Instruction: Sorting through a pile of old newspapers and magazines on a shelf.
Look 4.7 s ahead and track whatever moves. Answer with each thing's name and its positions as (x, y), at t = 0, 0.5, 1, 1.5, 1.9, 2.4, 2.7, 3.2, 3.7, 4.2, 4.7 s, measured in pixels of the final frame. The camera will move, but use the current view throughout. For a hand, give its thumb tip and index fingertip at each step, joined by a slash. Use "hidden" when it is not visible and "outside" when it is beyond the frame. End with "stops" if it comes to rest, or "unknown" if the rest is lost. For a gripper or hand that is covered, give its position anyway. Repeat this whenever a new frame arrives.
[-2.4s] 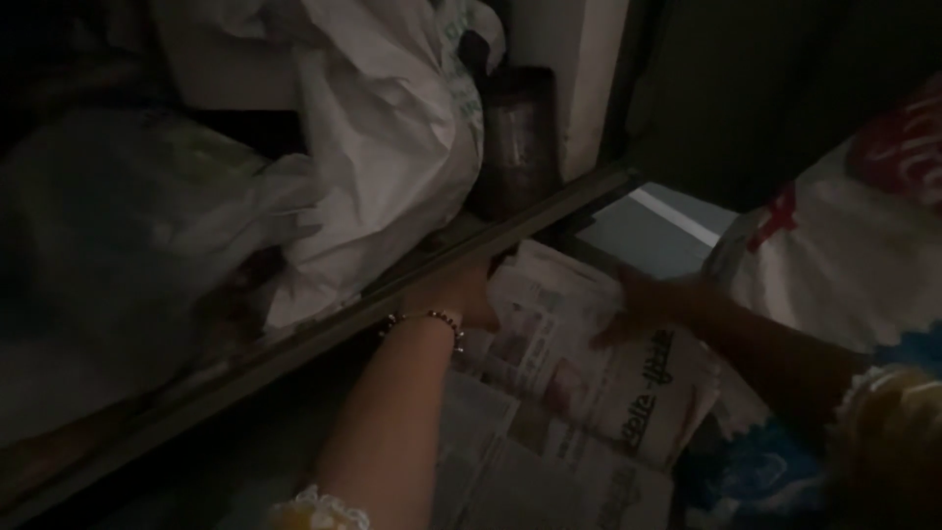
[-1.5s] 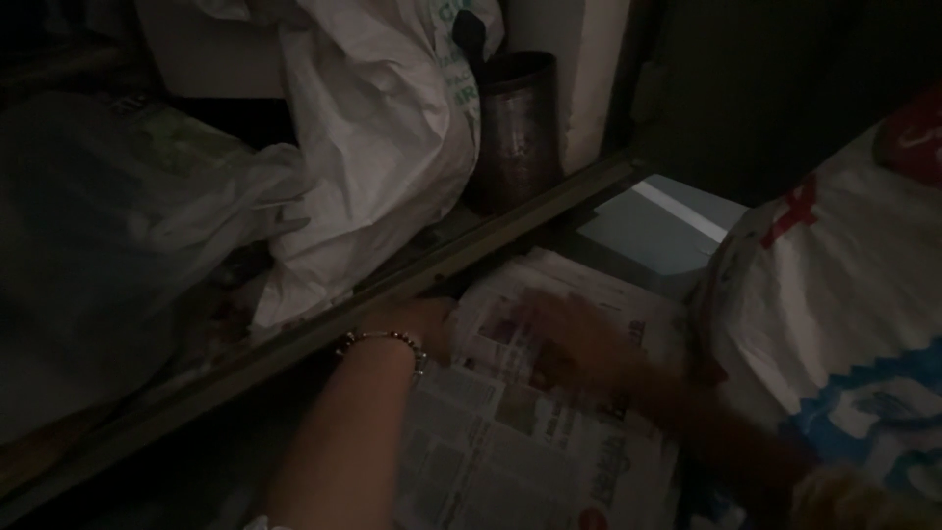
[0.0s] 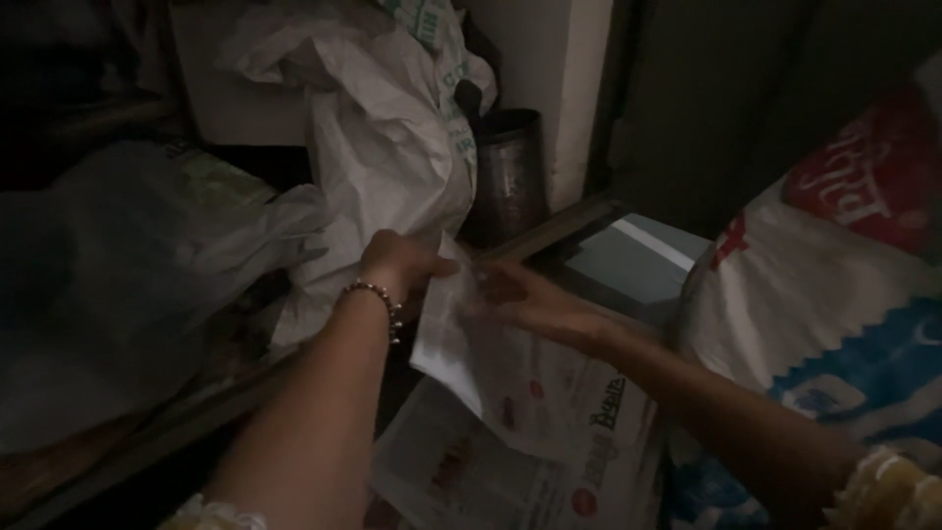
folded white newspaper: (493, 361) (502, 315) (544, 290) (513, 255) (566, 354) stops
left hand: (457, 271)/(428, 267) (510, 228)/(513, 251) (525, 230)/(519, 228) (508, 260)/(524, 232) (586, 325)/(559, 331) (837, 94)/(825, 86) outside unknown
right hand: (470, 315)/(486, 264) (491, 302)/(510, 253) (564, 237)/(553, 241) (608, 199)/(592, 190) (668, 318)/(637, 304) (880, 169)/(874, 150) outside outside unknown

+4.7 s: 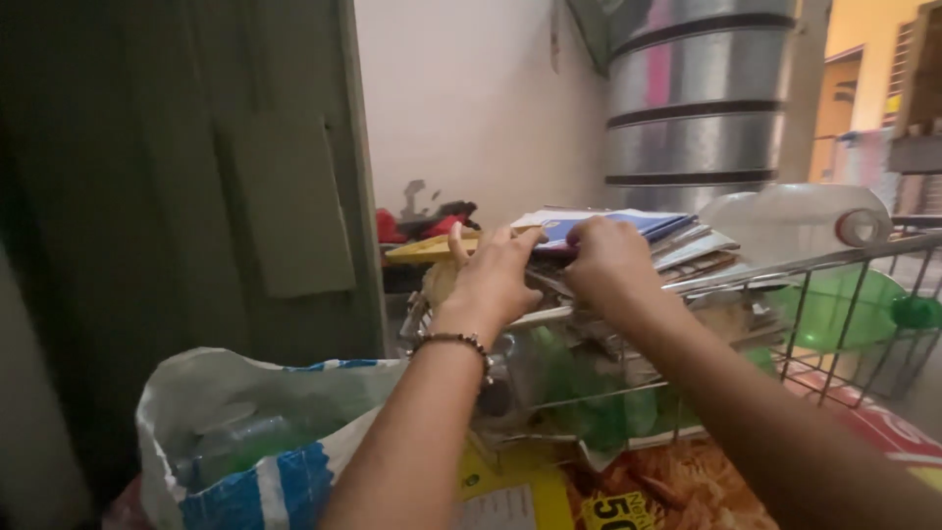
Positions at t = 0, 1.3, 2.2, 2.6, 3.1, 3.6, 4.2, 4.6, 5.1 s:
newspaper with blue advertisement page: (603, 228) (106, 136) hidden hidden outside outside outside outside outside
yellow plastic tray: (430, 247) (289, 491) stops
left hand: (533, 299)/(541, 237) outside outside outside outside outside unknown
right hand: (575, 271)/(574, 255) outside outside outside unknown

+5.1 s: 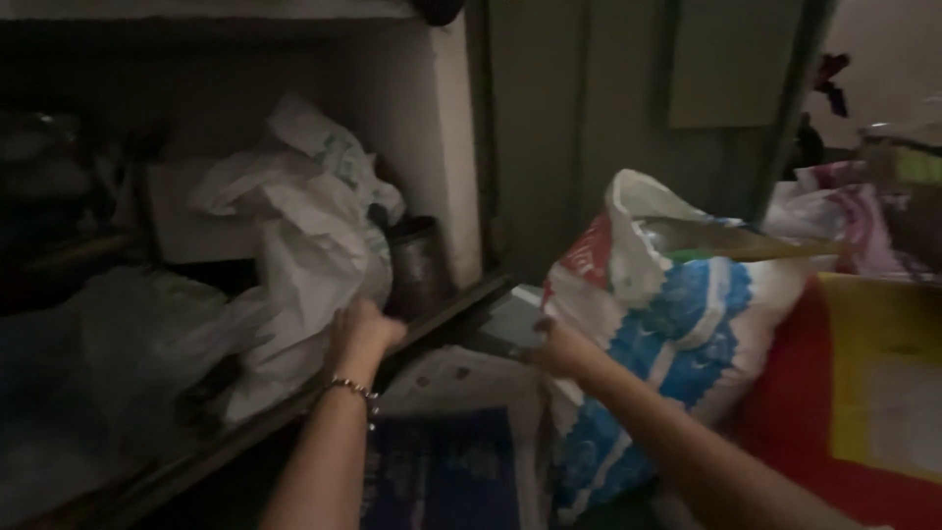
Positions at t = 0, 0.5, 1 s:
left hand: (400, 332)/(374, 310) (655, 185)/(629, 132) outside
right hand: (523, 358)/(541, 331) (753, 140)/(749, 105) outside

